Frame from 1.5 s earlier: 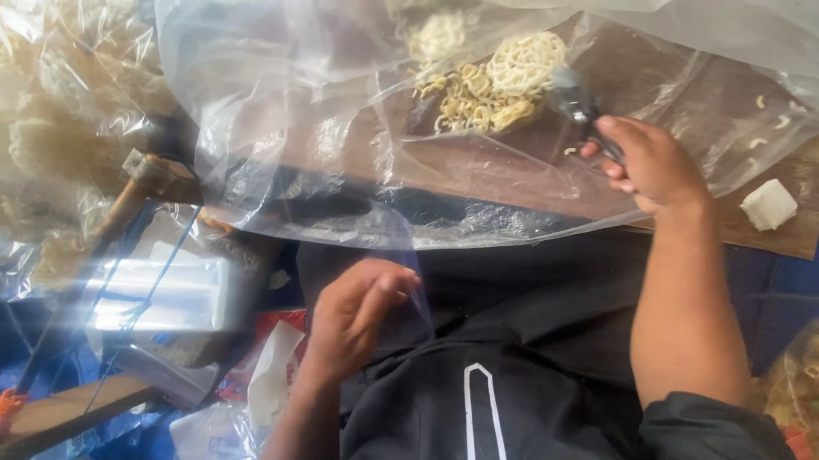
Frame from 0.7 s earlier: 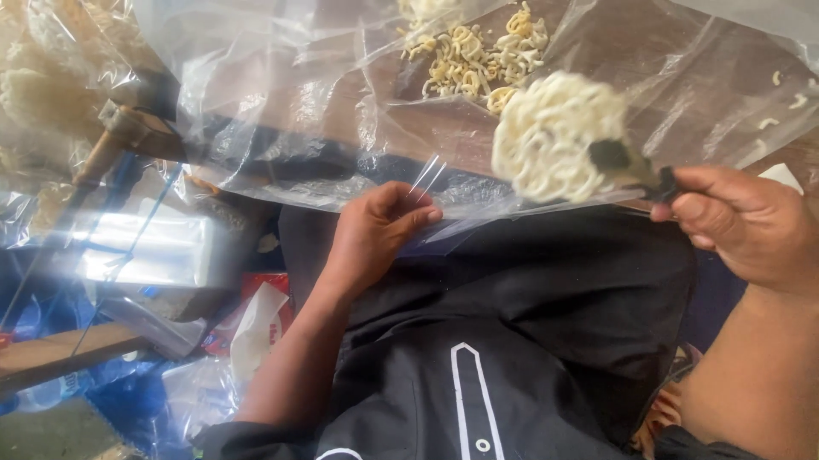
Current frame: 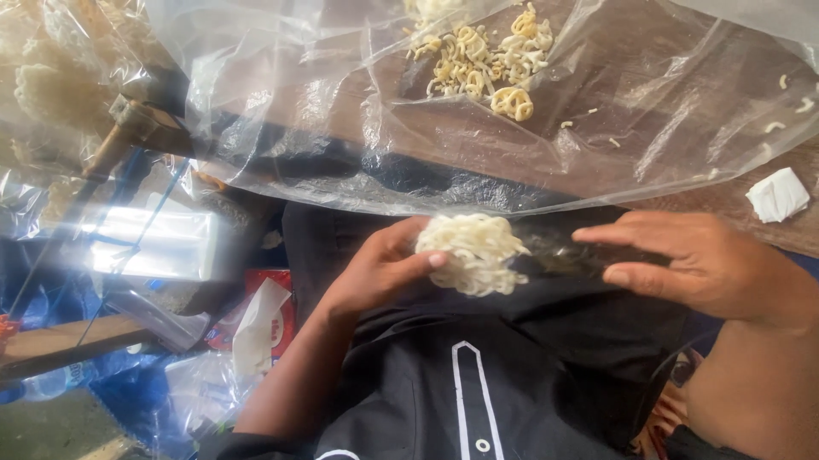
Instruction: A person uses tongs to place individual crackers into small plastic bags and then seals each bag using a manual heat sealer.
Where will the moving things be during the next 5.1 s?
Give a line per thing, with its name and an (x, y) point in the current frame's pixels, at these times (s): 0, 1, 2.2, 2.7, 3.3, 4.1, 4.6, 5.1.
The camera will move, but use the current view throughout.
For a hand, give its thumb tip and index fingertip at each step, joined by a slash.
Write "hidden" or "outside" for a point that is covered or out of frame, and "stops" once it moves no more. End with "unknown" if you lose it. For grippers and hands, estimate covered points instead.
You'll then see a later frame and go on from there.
metal tongs: (563, 253) outside outside (646, 68) (565, 253) (600, 53) (559, 204) (613, 48)
small clear plastic bag: (463, 253) (430, 286) (432, 284) (441, 222) (468, 252) (437, 258) (458, 234) (464, 242)
large round white cracker: (471, 253) (416, 298) (419, 298) (438, 228) (462, 266) (428, 268) (441, 244) (452, 251)
smaller round white cracker: (438, 10) (438, 10) (438, 10) (553, 48) (475, 258) (429, 263) (439, 240) (456, 247)
broken white cracker piece: hidden hidden hidden hidden hidden (558, 46) (482, 199) (474, 221)
left hand: (440, 261)/(455, 231) (396, 311)/(417, 278) (396, 323)/(419, 273) (419, 259)/(416, 186) (447, 290)/(453, 211) (415, 280)/(418, 215) (439, 264)/(432, 194) (441, 268)/(439, 197)
right hand: (618, 281)/(586, 238) outside (500, 14)/(503, 21) (677, 105)/(666, 78) (614, 277)/(581, 242) (604, 73)/(612, 46) (594, 230)/(570, 174) (616, 73)/(632, 43)

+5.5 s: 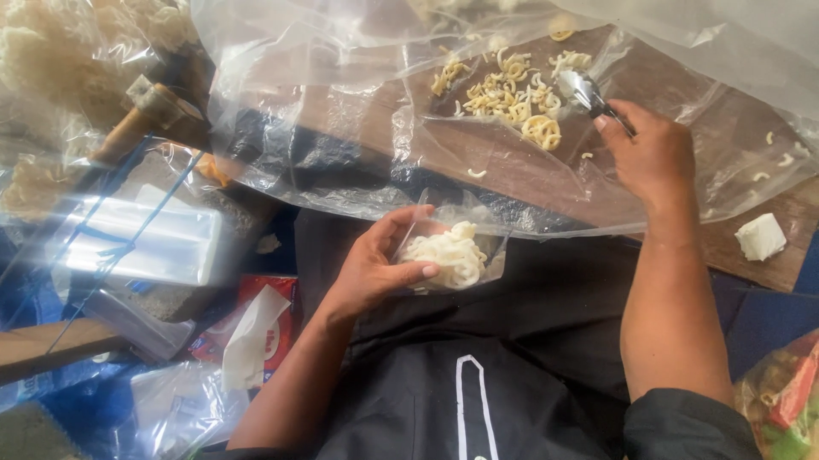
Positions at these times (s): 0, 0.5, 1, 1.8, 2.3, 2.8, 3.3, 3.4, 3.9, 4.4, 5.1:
metal tongs: (594, 100) (557, 238) (629, 171) stops
small clear plastic bag: (452, 252) (478, 241) (479, 259) (477, 259) (452, 236) (291, 255) (151, 298) (146, 292) (149, 289) (158, 276) (150, 272)
large round white cracker: (443, 261) (465, 251) (471, 268) (476, 270) (452, 245) (291, 258) (154, 300) (149, 294) (157, 296) (168, 284) (160, 280)
smaller round white cracker: (449, 257) (471, 247) (475, 264) (474, 267) (452, 241) (302, 249) (175, 289) (169, 284) (174, 289) (181, 277) (173, 273)
left hand: (433, 272)/(432, 210) (462, 271)/(458, 204) (454, 262)/(458, 210) (470, 234)/(449, 200) (406, 216)/(408, 209) (203, 271)/(210, 264) (91, 345)/(79, 338) (104, 339)/(77, 327) (79, 332)/(69, 326) (70, 324)/(63, 329) (54, 317)/(48, 327)
right hand: (606, 120)/(615, 102) (590, 265)/(574, 223) (625, 205)/(671, 159) (493, 237)/(496, 221) (483, 203)/(497, 183) (342, 178)/(348, 182) (180, 240)/(144, 237) (172, 241)/(133, 229) (139, 228)/(138, 216) (115, 207)/(148, 191) (117, 202)/(155, 189)

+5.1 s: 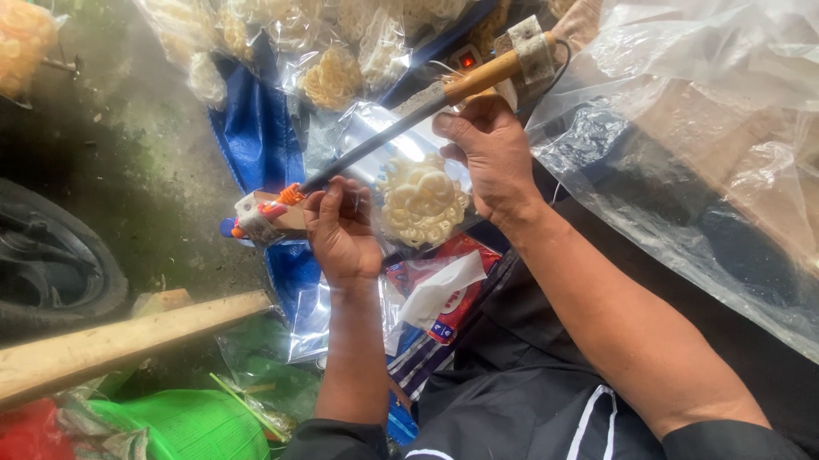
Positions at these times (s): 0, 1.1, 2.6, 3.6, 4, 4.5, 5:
small clear plastic bag: (416, 189) (753, 456) hidden hidden hidden hidden hidden
large round white cracker: (420, 201) (751, 457) hidden hidden hidden hidden hidden
smaller round white cracker: (421, 195) (755, 457) hidden hidden hidden hidden hidden
left hand: (329, 187)/(320, 192) (676, 392)/(666, 372) (768, 454)/(756, 427) outside/(753, 418) (818, 450)/(754, 414) (798, 439)/(766, 418) (745, 457)/(753, 437)
right hand: (437, 115)/(467, 116) outside/(788, 413) (654, 397)/(629, 410) (653, 388)/(635, 409) (668, 395)/(647, 408) (703, 456)/outside outside

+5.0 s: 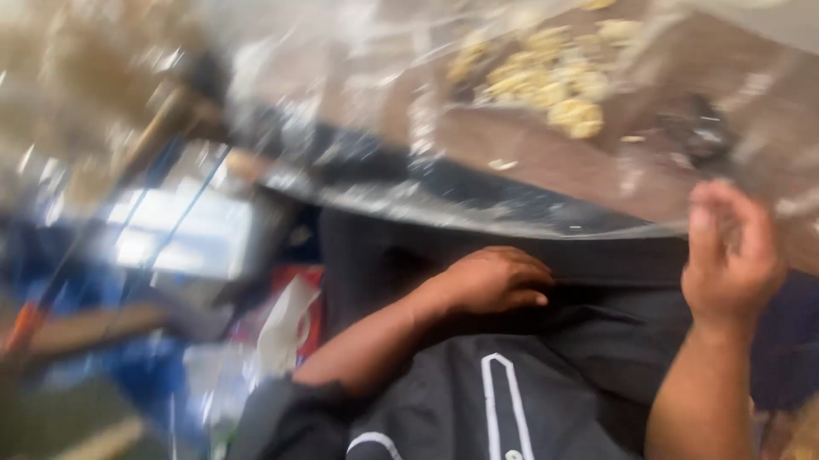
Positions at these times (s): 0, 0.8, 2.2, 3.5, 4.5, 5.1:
empty clear plastic wrapper: (207, 386) (207, 386) (301, 312) (88, 433) stops
flat pack of plastic bags with blue label: hidden (240, 374) (240, 374) (240, 374) (240, 374) (257, 382)
left hand: (537, 297)/(545, 278) (279, 381)/(250, 375) (247, 332)/(252, 294) (247, 354)/(220, 340) (226, 431)/(221, 434) (253, 384)/(241, 345)
right hand: (688, 209)/(700, 195) (514, 275)/(512, 259) (522, 266)/(523, 256) (531, 252)/(527, 241) (530, 245)/(529, 236) (529, 262)/(528, 253)

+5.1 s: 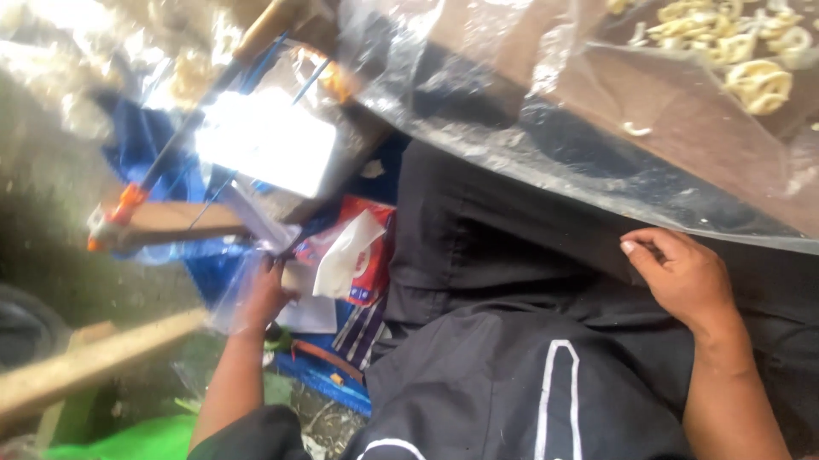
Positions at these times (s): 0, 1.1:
flat pack of plastic bags with blue label: (305, 296) (491, 267)
left hand: (294, 296)/(289, 256) (411, 234)/(413, 226)
right hand: (632, 249)/(633, 239) (618, 311)/(544, 245)

